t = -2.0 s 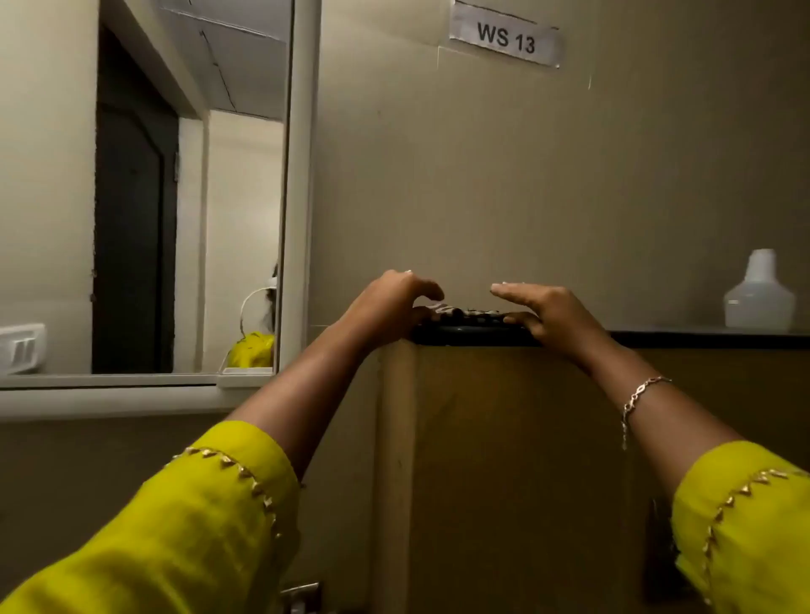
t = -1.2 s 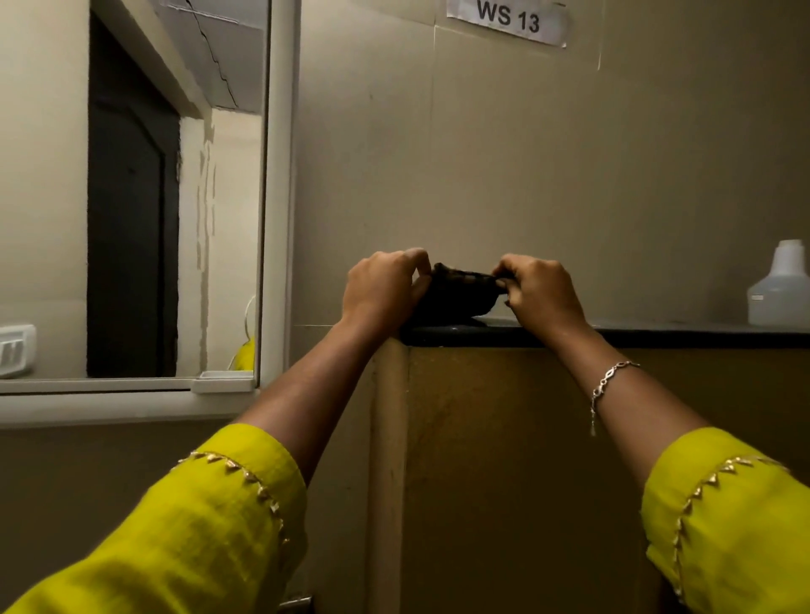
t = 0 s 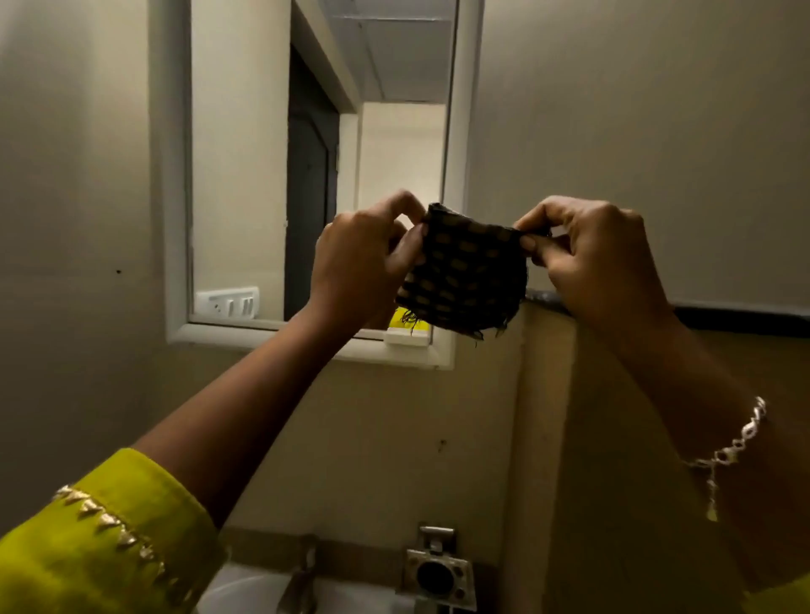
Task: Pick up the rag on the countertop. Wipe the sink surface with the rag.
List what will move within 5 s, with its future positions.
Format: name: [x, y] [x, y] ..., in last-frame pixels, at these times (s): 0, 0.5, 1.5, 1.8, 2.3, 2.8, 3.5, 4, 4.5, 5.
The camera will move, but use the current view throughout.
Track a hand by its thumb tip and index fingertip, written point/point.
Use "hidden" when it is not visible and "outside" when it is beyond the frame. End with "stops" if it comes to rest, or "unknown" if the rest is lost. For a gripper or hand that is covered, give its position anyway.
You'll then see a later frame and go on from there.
dark checkered rag: [464, 272] [337, 458] outside outside outside [245, 588] [192, 581] outside [192, 583] [260, 610]
left hand: [425, 215]/[421, 213] [331, 389]/[329, 387] outside outside outside outside outside outside outside outside
right hand: [520, 230]/[509, 228] [393, 454]/[383, 442] outside outside outside [195, 610]/[246, 590] [148, 612]/[179, 573] outside [165, 599]/[182, 570] outside/[257, 605]

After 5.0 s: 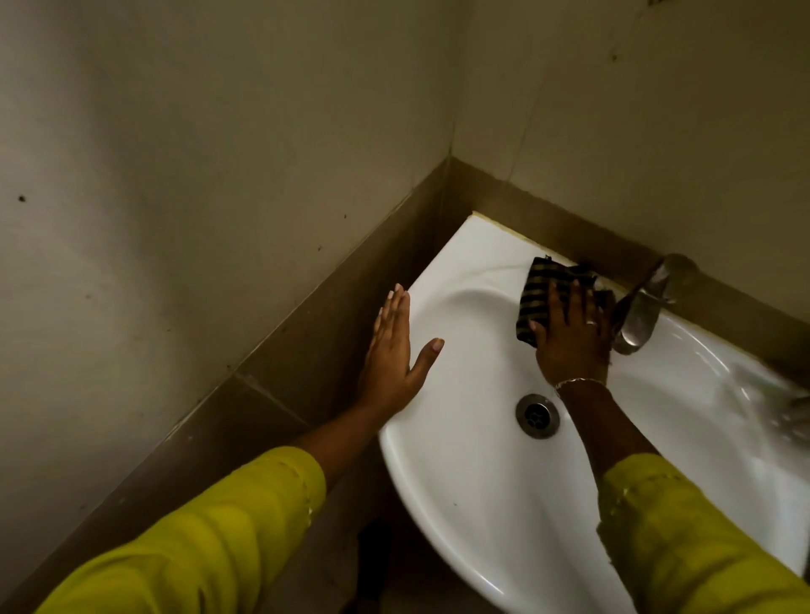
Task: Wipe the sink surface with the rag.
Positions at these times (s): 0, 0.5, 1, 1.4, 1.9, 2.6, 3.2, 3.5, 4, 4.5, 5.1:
dark checkered rag: [559, 299] [513, 266] [428, 282] [435, 279] [529, 263] [516, 277] [410, 305] [415, 309] [423, 425] [456, 507] [569, 600]
left hand: [440, 334]/[403, 288] [436, 332]/[402, 288] [432, 329]/[396, 287] [437, 329]/[399, 290] [440, 329]/[400, 288] [428, 323]/[394, 288] [402, 314]/[378, 286] [369, 307]/[363, 287] [405, 362]/[389, 329] [452, 528]/[437, 420] [506, 594]/[471, 450]
right hand: [534, 321]/[555, 292] [483, 281]/[500, 246] [389, 325]/[382, 290] [401, 301]/[396, 273] [497, 278]/[515, 245] [493, 305]/[501, 262] [404, 281]/[411, 262] [378, 302]/[418, 269] [366, 391]/[389, 347] [441, 541]/[429, 508] outside/[545, 573]

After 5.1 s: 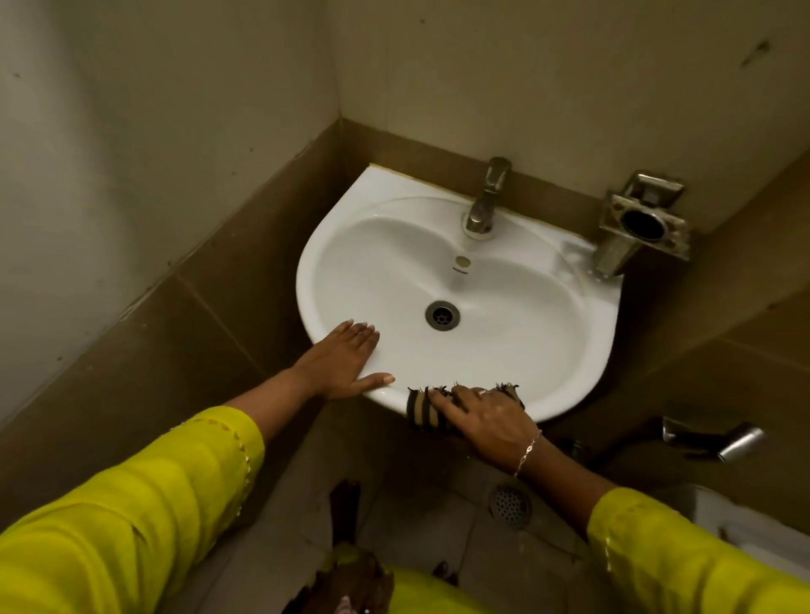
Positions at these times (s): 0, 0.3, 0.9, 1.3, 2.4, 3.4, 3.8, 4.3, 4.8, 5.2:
dark checkered rag: [456, 405] [525, 405] [542, 393] [579, 345] [571, 262] [453, 249] [378, 227] [347, 240] [354, 312] [381, 359]
left hand: [392, 377]/[379, 325] [402, 376]/[387, 328] [413, 372]/[409, 329] [414, 374]/[408, 325] [457, 307]/[466, 258] [375, 270]/[363, 241] [356, 264]/[340, 228] [346, 254]/[331, 222] [362, 279]/[358, 248] [380, 321]/[379, 282]
right hand: [450, 431]/[435, 387] [518, 429]/[494, 389] [518, 389]/[540, 374] [559, 354]/[598, 313] [547, 249]/[588, 248] [441, 271]/[439, 230] [359, 270]/[361, 223] [314, 245]/[331, 218] [307, 324]/[309, 307] [338, 385]/[342, 339]

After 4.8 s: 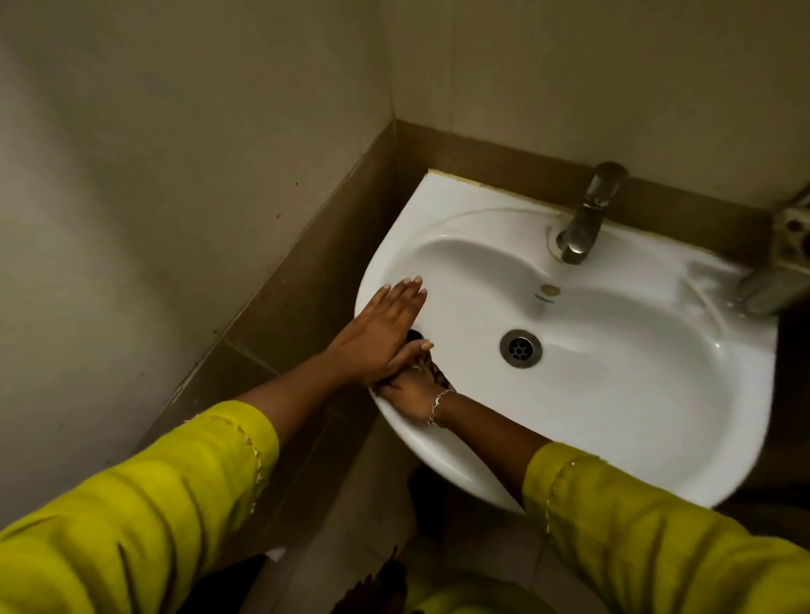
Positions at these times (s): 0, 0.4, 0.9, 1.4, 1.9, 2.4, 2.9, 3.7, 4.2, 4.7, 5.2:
dark checkered rag: [420, 360] [458, 424] [541, 476] [685, 445] [623, 307] [622, 310] [632, 437] [429, 349] [443, 272] [434, 347] [501, 445]
left hand: [435, 338]/[424, 287] [463, 400]/[452, 329] [506, 426]/[489, 347] [510, 409]/[488, 337] [495, 387]/[477, 323] [494, 374]/[473, 316] [500, 364]/[478, 304] [463, 308]/[448, 259] [444, 305]/[429, 261] [443, 333]/[426, 292] [484, 361]/[471, 304]
right hand: [369, 379]/[369, 353] [410, 460]/[410, 397] [494, 516]/[485, 445] [668, 480]/[616, 448] [642, 344]/[589, 314] [655, 339]/[614, 320] [612, 475]/[593, 439] [386, 363]/[383, 345] [412, 292]/[427, 261] [384, 371]/[396, 332] [495, 469]/[478, 427]

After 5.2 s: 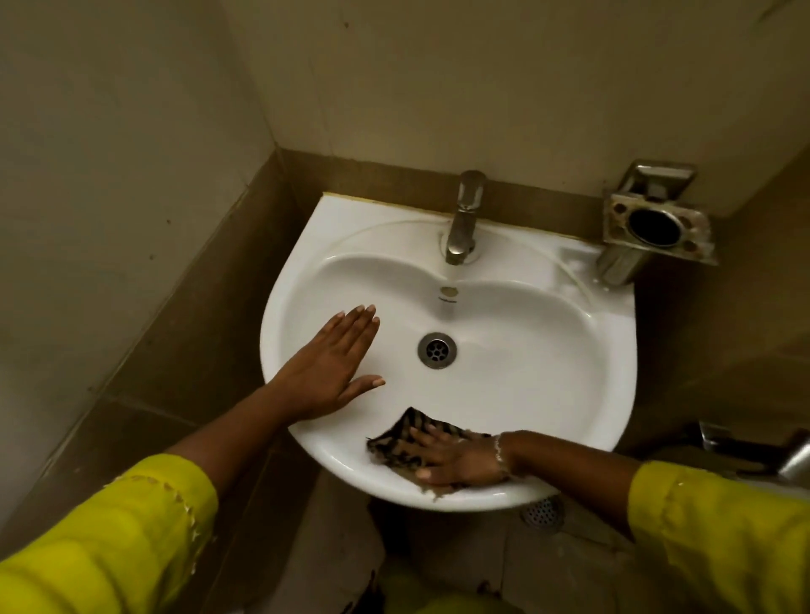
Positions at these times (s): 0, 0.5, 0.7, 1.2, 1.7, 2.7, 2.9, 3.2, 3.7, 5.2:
dark checkered rag: [420, 447] [562, 364] [529, 313] [395, 282] [483, 327] [353, 348] [356, 310] [384, 338] [472, 365] [482, 343]
left hand: [387, 369]/[373, 316] [394, 360]/[380, 308] [384, 358]/[371, 309] [362, 353]/[349, 310] [356, 367]/[341, 323] [350, 356]/[339, 313] [350, 355]/[337, 314] [350, 352]/[337, 310] [383, 353]/[368, 308] [370, 352]/[356, 309]
right hand: [415, 472]/[399, 434] [559, 395]/[532, 366] [562, 337]/[521, 316] [407, 298]/[371, 286] [524, 349]/[482, 331] [352, 387]/[347, 369] [365, 348]/[365, 331] [359, 369]/[376, 333] [487, 402]/[462, 375] [482, 378]/[480, 351]

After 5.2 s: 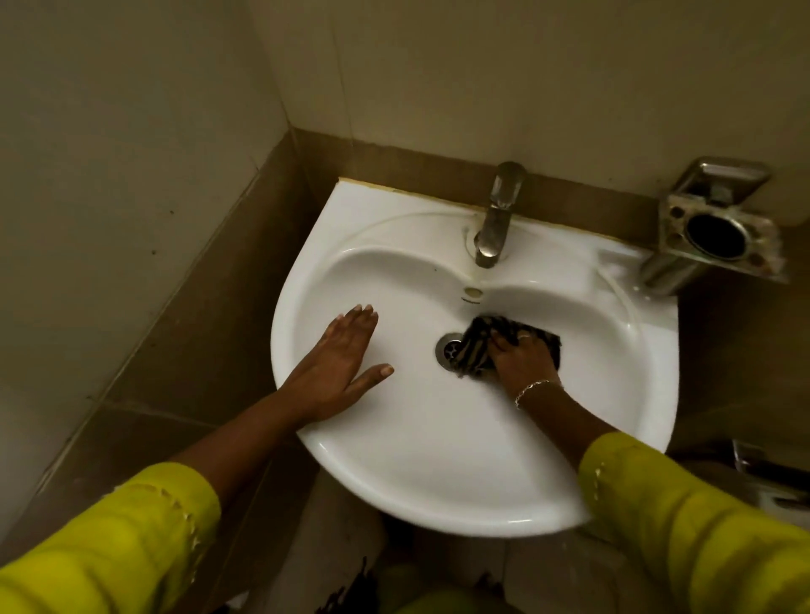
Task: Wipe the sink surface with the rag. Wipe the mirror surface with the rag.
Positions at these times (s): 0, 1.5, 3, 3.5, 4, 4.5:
dark checkered rag: [504, 347] [501, 48] hidden hidden hidden hidden
left hand: [392, 364]/[374, 310] [470, 11]/outside unknown
right hand: [503, 385]/[501, 356] [500, 93]/[426, 64] unknown

